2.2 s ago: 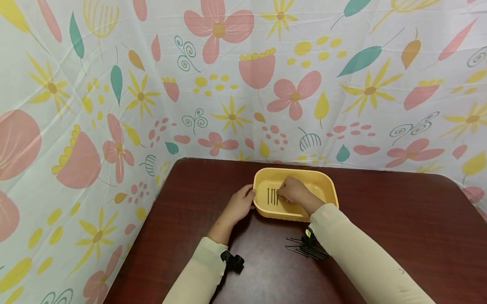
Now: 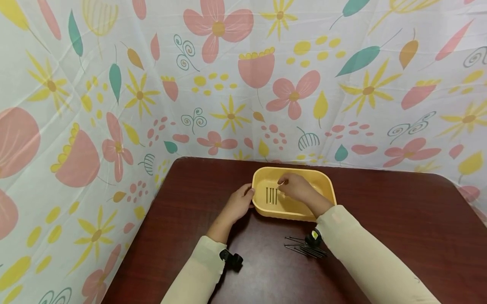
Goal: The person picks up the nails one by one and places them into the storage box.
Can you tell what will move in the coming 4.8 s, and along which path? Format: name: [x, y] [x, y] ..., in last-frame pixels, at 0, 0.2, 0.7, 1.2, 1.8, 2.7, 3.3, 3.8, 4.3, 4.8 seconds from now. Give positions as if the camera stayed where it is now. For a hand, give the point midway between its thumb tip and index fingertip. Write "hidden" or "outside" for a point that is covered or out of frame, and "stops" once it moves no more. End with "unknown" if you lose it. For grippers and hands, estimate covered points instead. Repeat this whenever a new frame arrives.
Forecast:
black metal nail: hidden hidden hidden hidden hidden hidden [300, 236] [296, 211] [287, 194] [286, 199]
right hand: [286, 186] [286, 184] [290, 201] [296, 236] [305, 251] [306, 249] [305, 234] [301, 202] [294, 188] [297, 194]

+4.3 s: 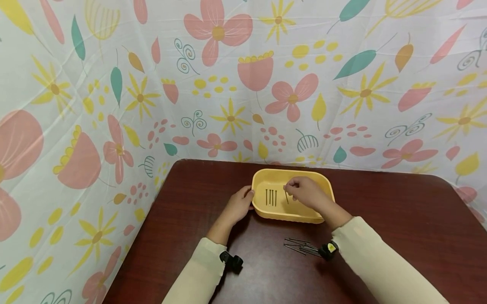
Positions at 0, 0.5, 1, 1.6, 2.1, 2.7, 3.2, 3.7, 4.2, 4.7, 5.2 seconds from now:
right hand: [293, 189] [296, 195] [295, 196] [294, 200] [290, 201] [290, 198] [292, 192] [294, 196] [292, 222] [299, 246] [303, 250]

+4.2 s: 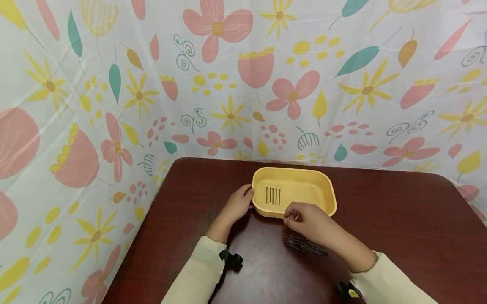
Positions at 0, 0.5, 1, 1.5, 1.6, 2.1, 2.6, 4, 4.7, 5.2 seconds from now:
black metal nail: hidden hidden hidden hidden hidden [299, 231] [298, 215] [292, 196] [289, 196] [286, 196]
right hand: [292, 221] [300, 245] [303, 249] [302, 248] [302, 247] [303, 236] [305, 215] [310, 200] [302, 198] [298, 200]

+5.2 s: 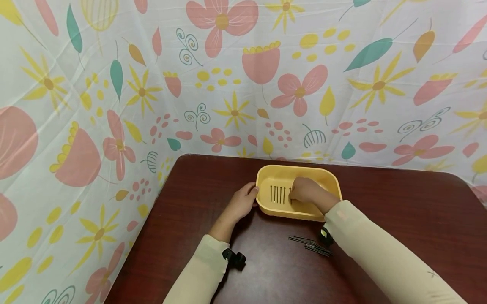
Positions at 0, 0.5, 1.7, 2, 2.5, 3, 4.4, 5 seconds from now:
black metal nail: hidden hidden hidden hidden hidden hidden [304, 218] [299, 195]
right hand: [303, 199] [300, 198] [306, 185] [311, 191] [306, 231] [309, 244] [309, 219] [305, 192]

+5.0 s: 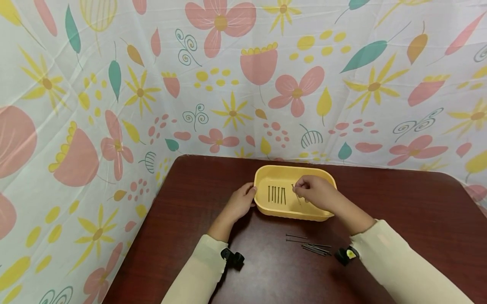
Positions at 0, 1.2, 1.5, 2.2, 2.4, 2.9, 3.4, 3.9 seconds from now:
right hand: [302, 191] [299, 196] [300, 195] [299, 196] [298, 196] [299, 188] [302, 202] [299, 233]

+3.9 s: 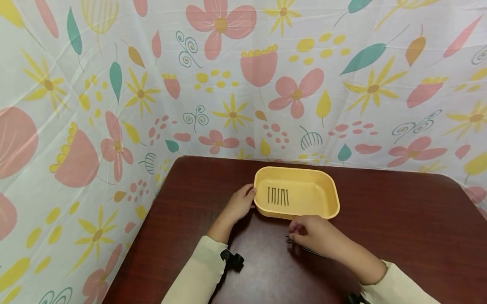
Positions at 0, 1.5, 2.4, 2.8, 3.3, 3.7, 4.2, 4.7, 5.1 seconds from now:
black metal nail: hidden hidden [290, 224] [293, 200] [294, 192] [294, 195] [292, 197] stops
right hand: [298, 234] [301, 244] [295, 228] [301, 202] [304, 192] [304, 195] [302, 196] stops

